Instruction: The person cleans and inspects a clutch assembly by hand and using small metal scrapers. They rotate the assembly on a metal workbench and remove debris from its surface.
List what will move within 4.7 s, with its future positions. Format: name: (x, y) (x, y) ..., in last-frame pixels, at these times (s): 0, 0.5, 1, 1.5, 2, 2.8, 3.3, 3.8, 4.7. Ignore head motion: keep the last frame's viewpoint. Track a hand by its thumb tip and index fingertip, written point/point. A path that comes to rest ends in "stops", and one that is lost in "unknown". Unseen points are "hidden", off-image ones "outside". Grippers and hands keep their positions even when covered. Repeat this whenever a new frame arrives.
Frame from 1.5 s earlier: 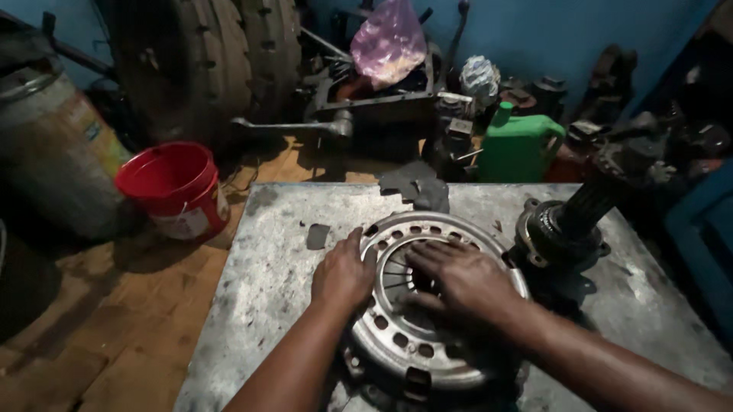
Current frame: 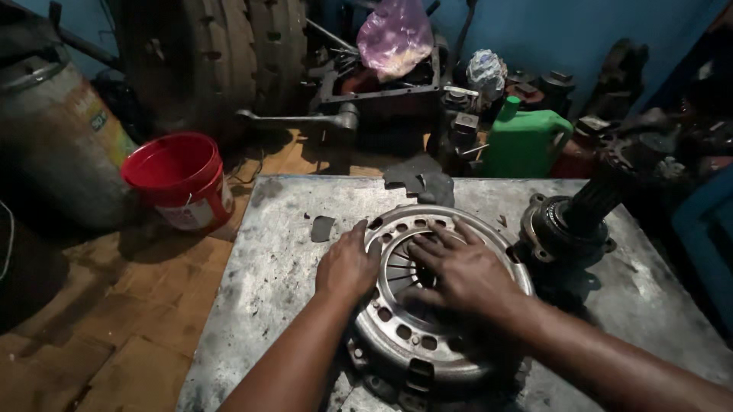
large torn dark gray sandpaper sheet: (420, 180) (420, 180) (420, 180) (420, 180) (420, 180) (428, 174) (417, 248) (421, 247) (425, 242)
left hand: (378, 243)/(361, 224) (380, 243)/(361, 223) (379, 239)/(362, 218) (377, 238)/(357, 218) (360, 234)/(345, 222) (328, 228)/(309, 211) (420, 231)/(416, 227) (409, 226)/(400, 225) (419, 213)/(426, 222)
right hand: (401, 314)/(412, 252) (390, 315)/(389, 250) (432, 276)/(403, 257) (602, 298)/(580, 283) (475, 251)/(467, 244) (436, 176)/(440, 165) (434, 231)/(433, 229) (437, 223)/(433, 227) (431, 227)/(418, 228)

